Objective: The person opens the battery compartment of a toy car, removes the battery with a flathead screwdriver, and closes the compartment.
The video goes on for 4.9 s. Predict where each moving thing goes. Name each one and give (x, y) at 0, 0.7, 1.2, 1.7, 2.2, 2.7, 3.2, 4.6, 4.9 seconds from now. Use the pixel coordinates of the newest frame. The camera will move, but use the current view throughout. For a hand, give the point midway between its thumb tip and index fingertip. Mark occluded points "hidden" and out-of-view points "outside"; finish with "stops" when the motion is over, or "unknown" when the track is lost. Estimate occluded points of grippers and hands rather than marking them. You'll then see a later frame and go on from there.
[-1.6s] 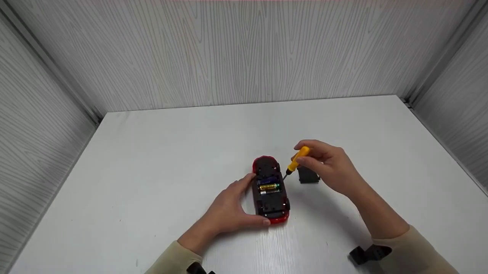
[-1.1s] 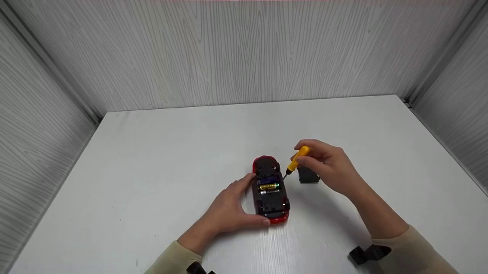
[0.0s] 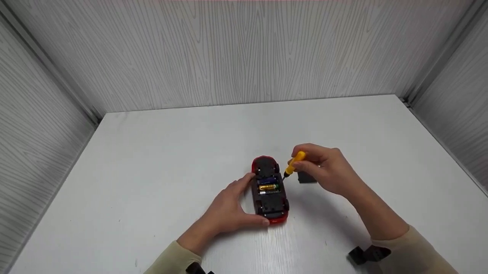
right hand: (290, 158) (301, 148) (301, 146) (291, 155) (285, 162) (289, 158) (293, 155) (302, 147) (297, 150)

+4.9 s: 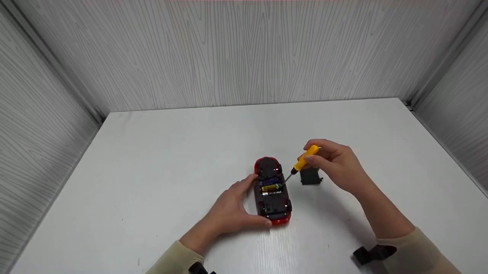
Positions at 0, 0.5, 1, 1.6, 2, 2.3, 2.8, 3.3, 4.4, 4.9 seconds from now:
right hand: (300, 151) (293, 160) (299, 154) (305, 150) (307, 149) (307, 148) (308, 147) (308, 147) (298, 156) (295, 160)

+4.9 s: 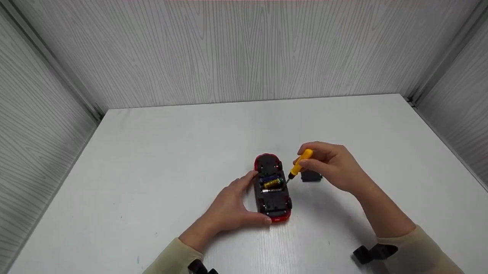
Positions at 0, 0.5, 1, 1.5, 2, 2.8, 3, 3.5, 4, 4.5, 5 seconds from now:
right hand: (295, 157) (289, 162) (290, 162) (297, 157) (301, 154) (305, 152) (304, 151) (297, 158) (304, 150) (301, 153) (297, 156)

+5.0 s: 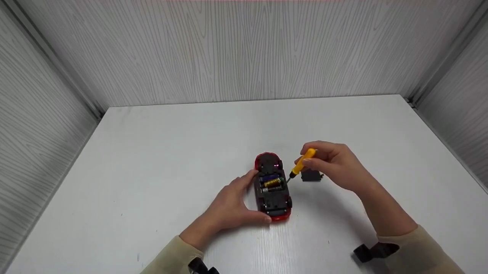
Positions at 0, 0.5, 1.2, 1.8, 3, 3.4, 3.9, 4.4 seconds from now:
yellow-handled screwdriver: (300, 164) (302, 162) (304, 160) (323, 142) (325, 141) (321, 148) stops
right hand: (298, 156) (302, 152) (305, 148) (331, 132) (330, 134) (329, 141) (329, 141) (333, 135)

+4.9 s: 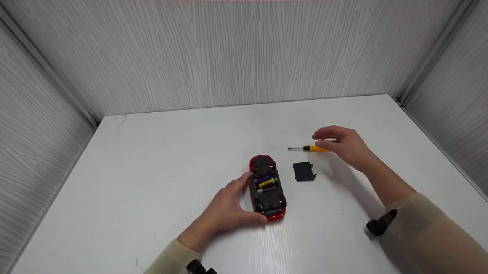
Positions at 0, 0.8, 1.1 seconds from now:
left hand: (257, 190) (257, 194) (257, 213)
right hand: (311, 136) (281, 160) (279, 166)

